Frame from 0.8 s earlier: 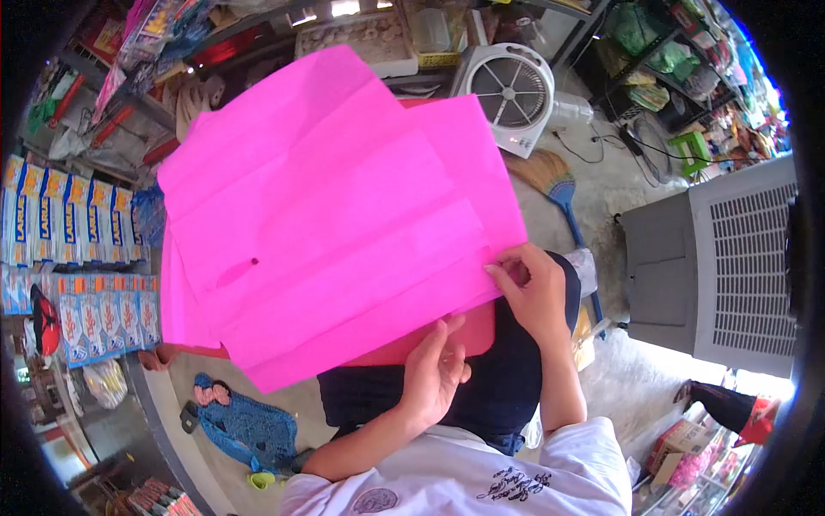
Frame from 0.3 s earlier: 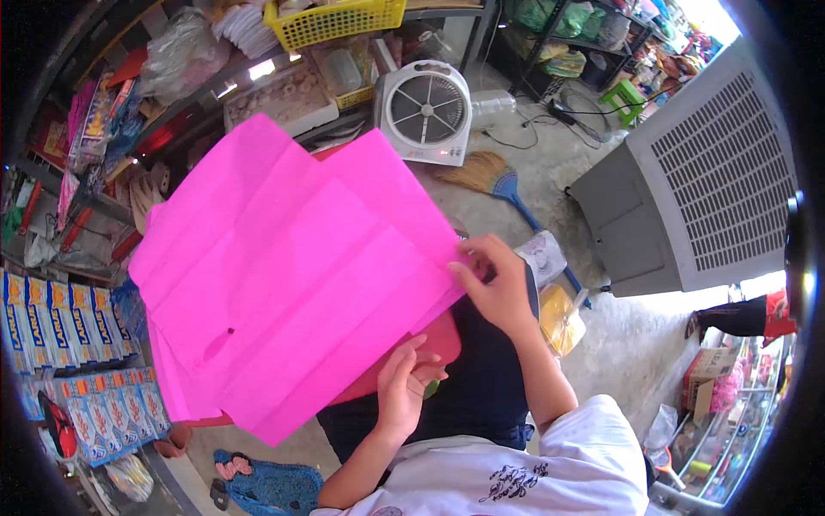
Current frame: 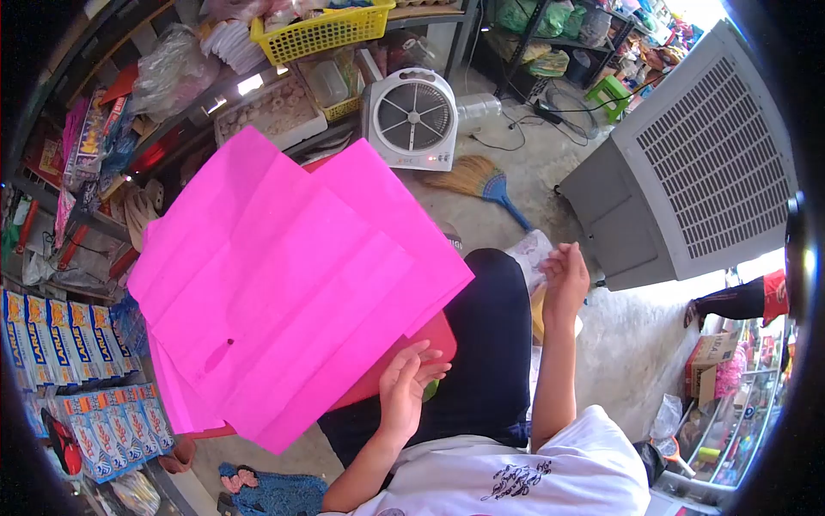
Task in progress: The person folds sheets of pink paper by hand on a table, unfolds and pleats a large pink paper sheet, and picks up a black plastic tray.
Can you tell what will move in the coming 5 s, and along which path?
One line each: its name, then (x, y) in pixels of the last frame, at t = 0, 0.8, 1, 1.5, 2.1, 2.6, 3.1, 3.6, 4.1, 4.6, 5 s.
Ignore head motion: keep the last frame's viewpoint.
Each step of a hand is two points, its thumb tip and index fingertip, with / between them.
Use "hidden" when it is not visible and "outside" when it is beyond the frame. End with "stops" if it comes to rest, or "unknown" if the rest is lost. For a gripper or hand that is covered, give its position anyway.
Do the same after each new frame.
small metal stapler: hidden hidden hidden hidden hidden hidden hidden (299, 379) (255, 417) (192, 469) (330, 416)
left hand: (413, 359)/(427, 342) (520, 334)/(533, 312) (541, 335)/(549, 311) (588, 344)/(584, 318) (549, 394)/(571, 372) (419, 400)/(430, 412) (323, 432)/(320, 433) (307, 379)/(301, 386) (301, 388)/(301, 389) (200, 463)/(196, 465) (339, 423)/(324, 412)
right hand: (571, 248)/(558, 242) (649, 316)/(633, 298) (652, 324)/(636, 306) (659, 351)/(641, 330) (609, 377)/(580, 363) (572, 350)/(554, 350) (463, 310)/(457, 305) (436, 307)/(441, 295) (429, 317)/(435, 302) (436, 327)/(435, 314) (450, 330)/(447, 317)

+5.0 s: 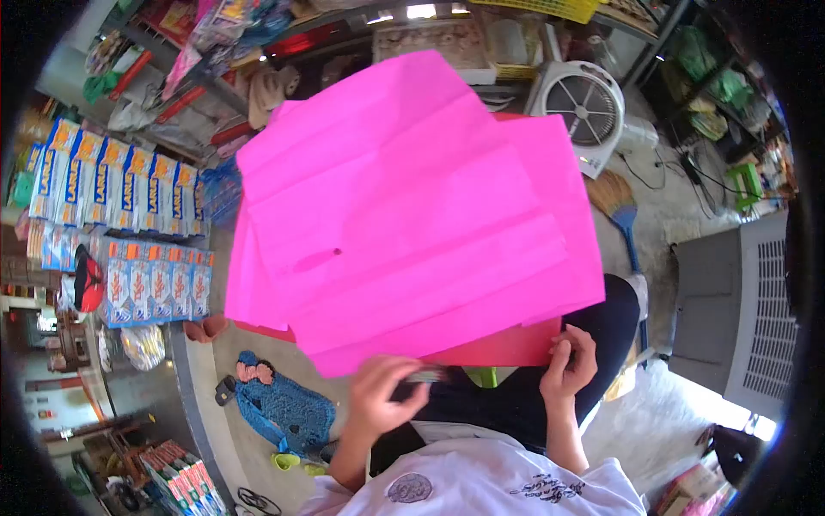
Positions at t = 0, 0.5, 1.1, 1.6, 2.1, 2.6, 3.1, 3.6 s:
small metal stapler: (423, 375) (247, 343) (242, 330) (244, 325) (240, 321) (240, 321) hidden hidden
left hand: (422, 383)/(416, 367) (255, 348)/(250, 350) (248, 327)/(245, 336) (240, 329)/(241, 330) (246, 331)/(240, 328) (223, 353)/(215, 343) (292, 306)/(280, 290) (252, 290)/(246, 279)
right hand: (566, 340)/(569, 327) (576, 348)/(576, 330) (570, 346)/(568, 330) (570, 347)/(567, 329) (565, 346)/(563, 330) (581, 340)/(581, 327) outside outside

